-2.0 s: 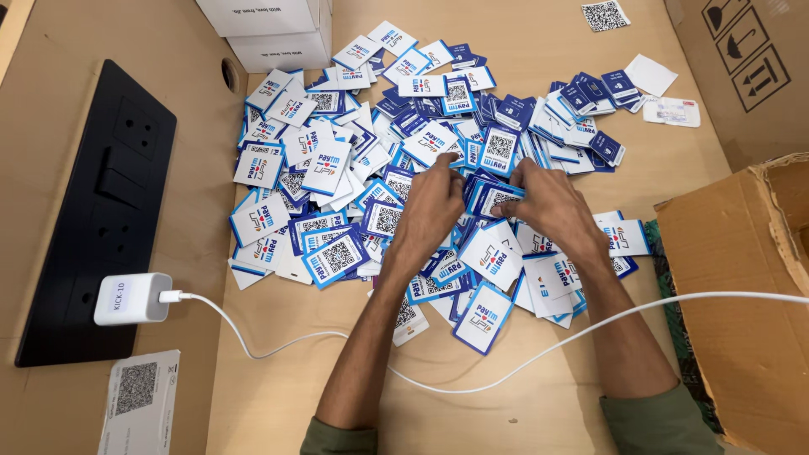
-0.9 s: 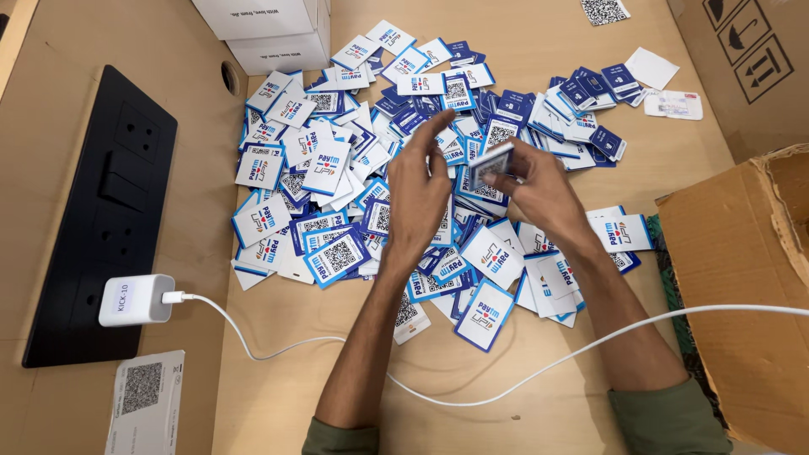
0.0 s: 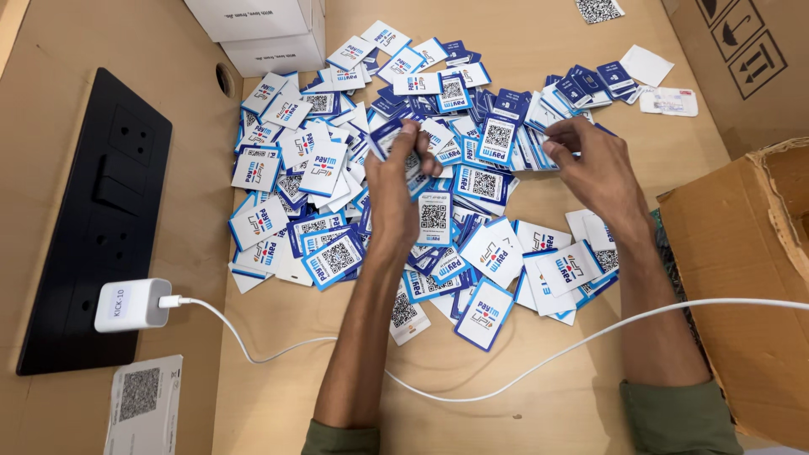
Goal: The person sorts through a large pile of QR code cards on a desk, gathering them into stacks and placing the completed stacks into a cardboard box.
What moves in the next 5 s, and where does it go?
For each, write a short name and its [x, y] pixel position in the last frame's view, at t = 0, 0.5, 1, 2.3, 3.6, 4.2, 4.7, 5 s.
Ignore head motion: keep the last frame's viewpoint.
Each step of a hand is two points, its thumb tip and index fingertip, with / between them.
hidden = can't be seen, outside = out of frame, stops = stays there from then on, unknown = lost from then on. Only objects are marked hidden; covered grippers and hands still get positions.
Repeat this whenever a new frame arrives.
stack of blue and white QR cards: [394, 139] [403, 140] [412, 145] [388, 156] [375, 158] [393, 162] [408, 164] [339, 160]
small bunch of Paytm QR cards: hidden hidden hidden hidden [425, 252] [473, 167] hidden hidden
left hand: [412, 125]/[420, 136] [419, 124]/[425, 132] [431, 136]/[441, 134] [399, 132]/[395, 117] [371, 120]/[388, 114] [372, 116]/[401, 106] [406, 137]/[406, 114] [320, 126]/[339, 110]
right hand: [547, 142]/[554, 131] [496, 150]/[507, 99] [501, 209]/[501, 151] [451, 207]/[459, 187] [431, 273]/[419, 222] [479, 160]/[478, 149] [467, 157]/[468, 148] [411, 248]/[446, 213]

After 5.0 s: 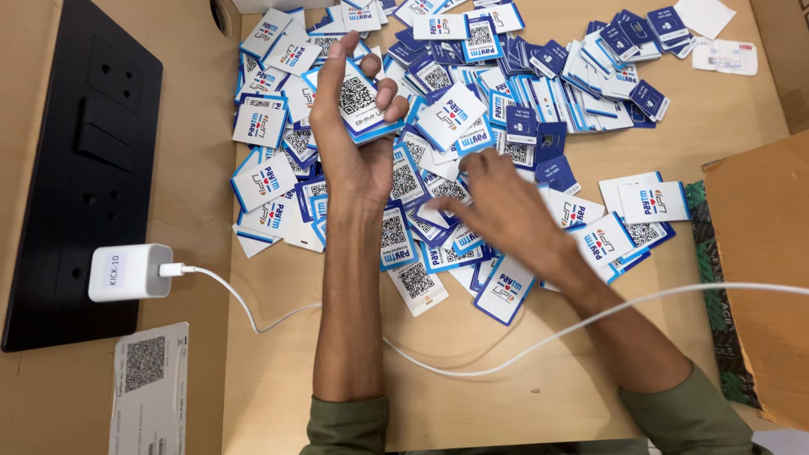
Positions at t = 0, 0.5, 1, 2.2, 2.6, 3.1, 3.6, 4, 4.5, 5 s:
stack of blue and white QR cards: [355, 99] [377, 97] [385, 101] [468, 120] [468, 126] [478, 131] [488, 163] [508, 182] [508, 171] [524, 155]
fanned bunch of Paytm cards: hidden [435, 220] [473, 209] [561, 125] [564, 132] [542, 142] [542, 149] [542, 145] [546, 117] hidden
left hand: [334, 54]/[357, 35] [371, 57]/[381, 28] [394, 68]/[394, 36] [516, 133]/[495, 98] [511, 136]/[501, 108] [514, 137]/[506, 118] [498, 131]/[518, 100] [491, 103]/[532, 121] [491, 106]/[532, 115] [489, 106]/[523, 100]
right hand: [432, 205]/[472, 168] [423, 269]/[429, 178] [468, 222]/[475, 164] [557, 124]/[567, 92] [570, 123]/[576, 90] [548, 136]/[560, 105] [553, 141]/[557, 108] [544, 135]/[544, 108] [561, 103]/[562, 101] [539, 134]/[560, 114]

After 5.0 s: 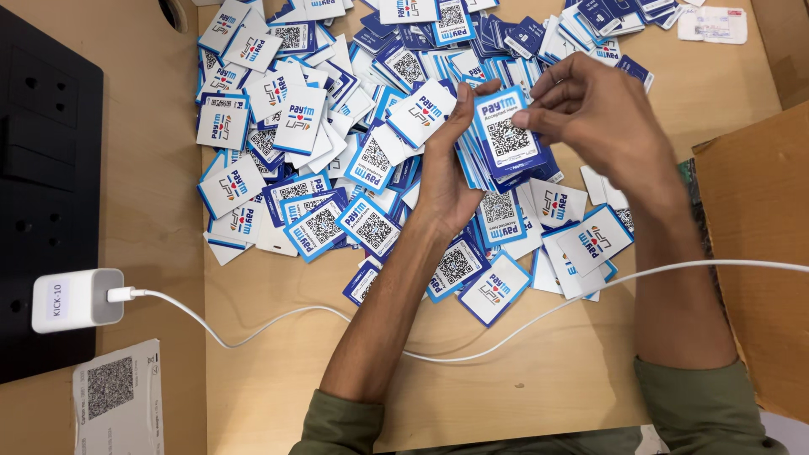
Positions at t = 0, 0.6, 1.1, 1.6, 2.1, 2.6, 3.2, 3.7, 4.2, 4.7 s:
stack of blue and white QR cards: [503, 142] [485, 143] [491, 131] [427, 112] [431, 114] [496, 155] [486, 124] [497, 131] [518, 147] [506, 151]
few blue-bordered Paytm cards: hidden hidden hidden [501, 203] [524, 133] [563, 115] [551, 119] [547, 117] [535, 141] hidden
left hand: [463, 92]/[500, 83] [493, 131]/[503, 124] [504, 97]/[515, 94] [437, 66]/[432, 48] [446, 84]/[437, 49] [526, 131]/[534, 114] [522, 137]/[517, 95] [536, 133]/[540, 115] [518, 100]/[539, 84] [519, 123]/[527, 123]
right hand: [517, 119]/[539, 95] [488, 195]/[473, 91] [491, 202]/[486, 83] [511, 234]/[512, 168] [547, 122]/[560, 111] [592, 88]/[593, 67] [570, 103]/[577, 82] [560, 97]/[568, 81] [548, 107]/[555, 77] [490, 220]/[499, 76]

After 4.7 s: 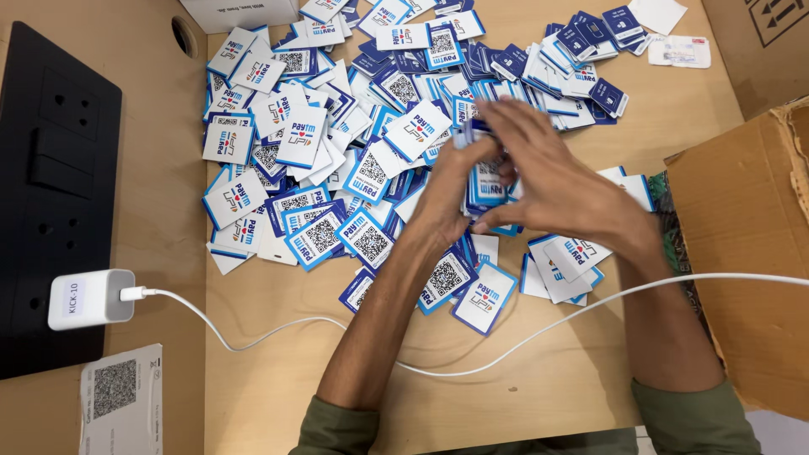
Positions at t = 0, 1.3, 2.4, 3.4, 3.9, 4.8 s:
stack of blue and white QR cards: [487, 167] [484, 153] [401, 119] [493, 159] [486, 157] [504, 159]
left hand: [498, 141]/[506, 141] [502, 119]/[519, 132] [394, 71]/[401, 52] [510, 136]/[525, 147] [512, 125]/[518, 135] [533, 119]/[532, 144]
right hand: [475, 231]/[475, 99] [487, 216]/[485, 107] [463, 257]/[469, 229] [514, 191]/[512, 107] [488, 221]/[490, 121] [495, 232]/[507, 91]

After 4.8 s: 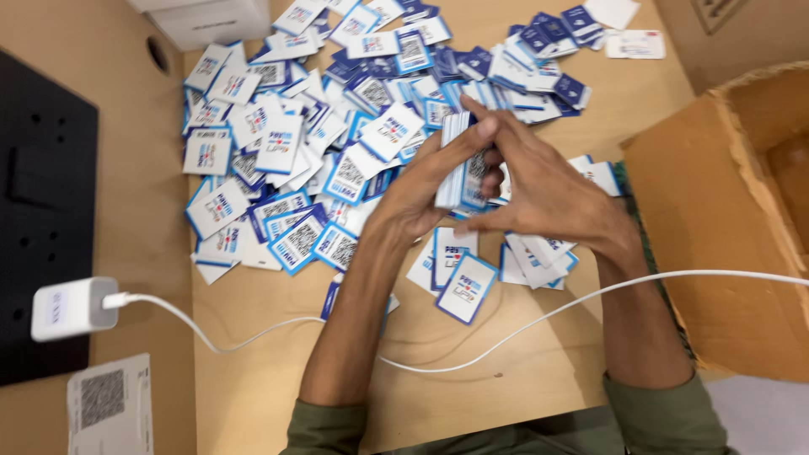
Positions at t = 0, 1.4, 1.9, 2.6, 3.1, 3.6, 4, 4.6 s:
stack of blue and white QR cards: [464, 162] [749, 167] [723, 169] [702, 174] [697, 165] hidden hidden hidden
left hand: [486, 123]/[491, 146] [805, 302]/outside [792, 302]/outside [777, 293]/outside [793, 295]/outside [487, 184]/[570, 100] [457, 186]/[454, 183] [467, 180]/[470, 159]
right hand: [461, 232]/[463, 97] [791, 166]/[768, 180] [763, 149]/[759, 187] [717, 209]/[730, 201] [727, 203]/[741, 187] [742, 277]/[698, 222] [522, 212]/[524, 155] [504, 215]/[514, 161]

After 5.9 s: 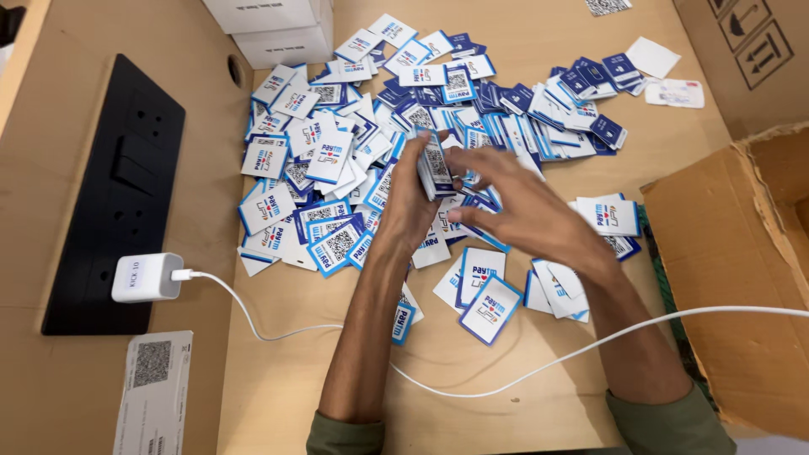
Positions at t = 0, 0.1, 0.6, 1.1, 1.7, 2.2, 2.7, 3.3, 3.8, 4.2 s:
second stack of blue and white QR cards: [434, 164] [433, 162] [473, 173] [399, 158] [409, 164] [442, 168] [420, 172] [380, 158] [381, 157] [442, 173]
loose bunch of Paytm UPI cards: hidden hidden hidden hidden hidden hidden hidden [436, 153] [477, 175] [492, 171]
left hand: [420, 133]/[452, 135] [430, 141]/[456, 140] [479, 165]/[490, 171] [402, 130]/[412, 110] [409, 140]/[416, 119] [412, 131]/[443, 127] [415, 147]/[423, 136] [366, 122]/[375, 122] [398, 137]/[397, 122] [461, 185]/[460, 170]
right hand: [451, 221]/[457, 148] [455, 226]/[463, 126] [477, 223]/[463, 130] [519, 184]/[513, 142] [530, 160]/[532, 150] [464, 173]/[472, 165] [463, 167]/[458, 165] [434, 166]/[431, 123] [476, 168]/[481, 147] [493, 159]/[493, 141]

